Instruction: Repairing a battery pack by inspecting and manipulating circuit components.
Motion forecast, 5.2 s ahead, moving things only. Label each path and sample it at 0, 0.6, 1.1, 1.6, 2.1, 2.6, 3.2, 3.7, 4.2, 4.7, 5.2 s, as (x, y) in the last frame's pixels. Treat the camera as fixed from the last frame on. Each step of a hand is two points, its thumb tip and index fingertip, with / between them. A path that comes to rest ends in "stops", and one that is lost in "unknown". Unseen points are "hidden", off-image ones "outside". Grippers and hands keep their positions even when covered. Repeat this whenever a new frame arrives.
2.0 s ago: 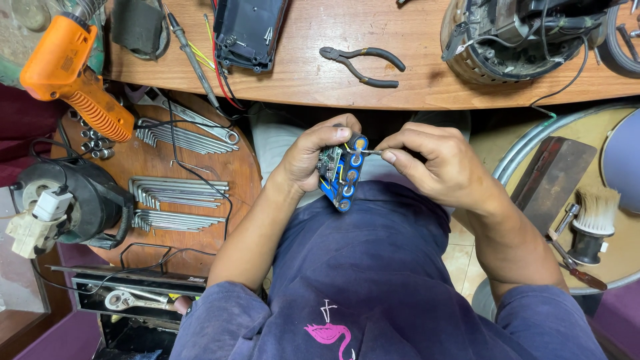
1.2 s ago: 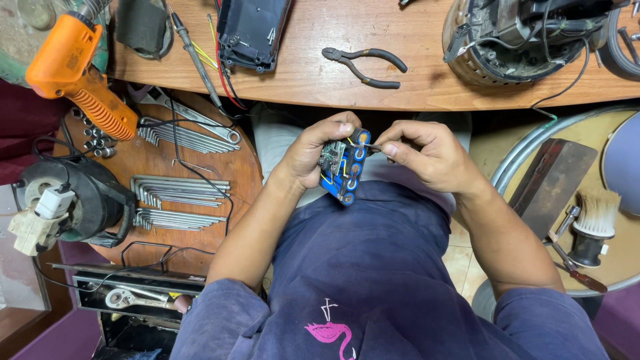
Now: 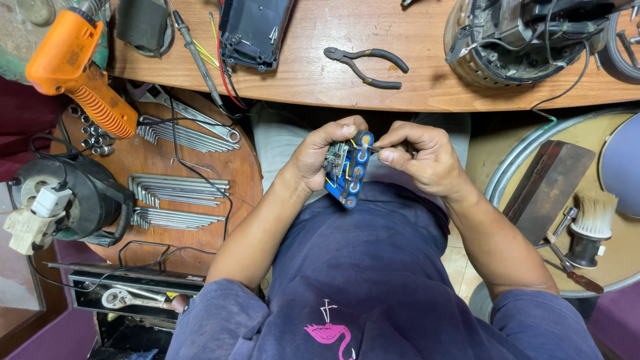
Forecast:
blue battery pack with circuit board: (348, 169) (348, 163) (348, 161) (338, 160) (336, 160) (342, 163) (343, 163) (348, 164) (348, 158) (354, 156) (350, 161)
metal tweezers: (405, 151) (404, 147) (403, 142) (419, 146) (401, 143) stops
left hand: (354, 130)/(363, 131) (354, 127)/(358, 127) (355, 125)/(358, 127) (344, 121)/(352, 122) (338, 117)/(360, 128) (345, 124)/(356, 126) (346, 125)/(356, 126) (354, 129)/(358, 130) stops
right hand: (379, 154)/(377, 149) (377, 144)/(375, 143) (378, 142)/(374, 138) (392, 149)/(390, 142) (385, 138)/(374, 124) (379, 142)/(378, 137) (380, 139)/(379, 138) (380, 143)/(373, 143) (376, 135)/(368, 141) (381, 133)/(374, 140) (381, 135)/(374, 142)

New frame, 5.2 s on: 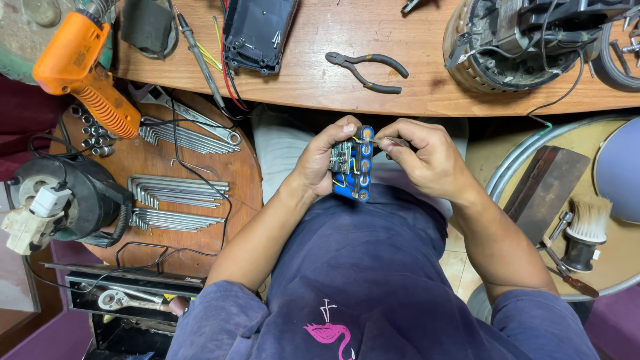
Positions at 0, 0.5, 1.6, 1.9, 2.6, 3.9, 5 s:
blue battery pack with circuit board: (352, 164) (336, 153) (340, 168) (344, 169) stops
metal tweezers: (404, 145) (418, 144) (398, 121) (394, 145) (392, 151) (397, 145) (395, 153)
left hand: (356, 128)/(358, 130) (335, 116)/(343, 119) (346, 133)/(360, 129) (350, 130)/(363, 129) stops
right hand: (383, 139)/(376, 145) (402, 139)/(392, 139) (390, 123)/(375, 106) (383, 141)/(375, 139) (382, 145)/(375, 149) (390, 139)/(383, 143) (389, 144)/(380, 152)

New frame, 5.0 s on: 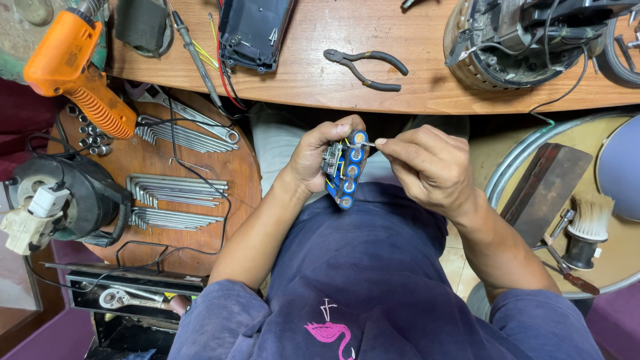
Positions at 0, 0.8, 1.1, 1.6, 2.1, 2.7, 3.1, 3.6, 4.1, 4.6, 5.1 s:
blue battery pack with circuit board: (345, 169) (344, 169) (345, 170) (345, 166) (345, 170) (347, 170) (346, 172) (357, 204) (356, 174) (364, 176) (364, 175)
metal tweezers: (395, 152) (397, 146) (399, 150) (398, 149) (401, 145) (401, 146) (401, 147) (448, 142) (458, 141) (443, 138) (440, 130)
left hand: (351, 130)/(364, 132) (351, 130)/(362, 132) (351, 131)/(361, 131) (352, 126)/(362, 127) (353, 131)/(365, 131) (355, 132)/(366, 134) (354, 133)/(366, 134) (367, 176)/(385, 170) (363, 140)/(378, 136) stops
right hand: (389, 143)/(380, 151) (393, 139)/(384, 145) (395, 142)/(384, 150) (393, 142)/(384, 150) (397, 138)/(389, 143) (397, 138)/(387, 145) (398, 140)/(387, 146) (457, 156)/(458, 129) (458, 141)/(436, 137) (411, 142)/(416, 137) (412, 134)/(416, 131)

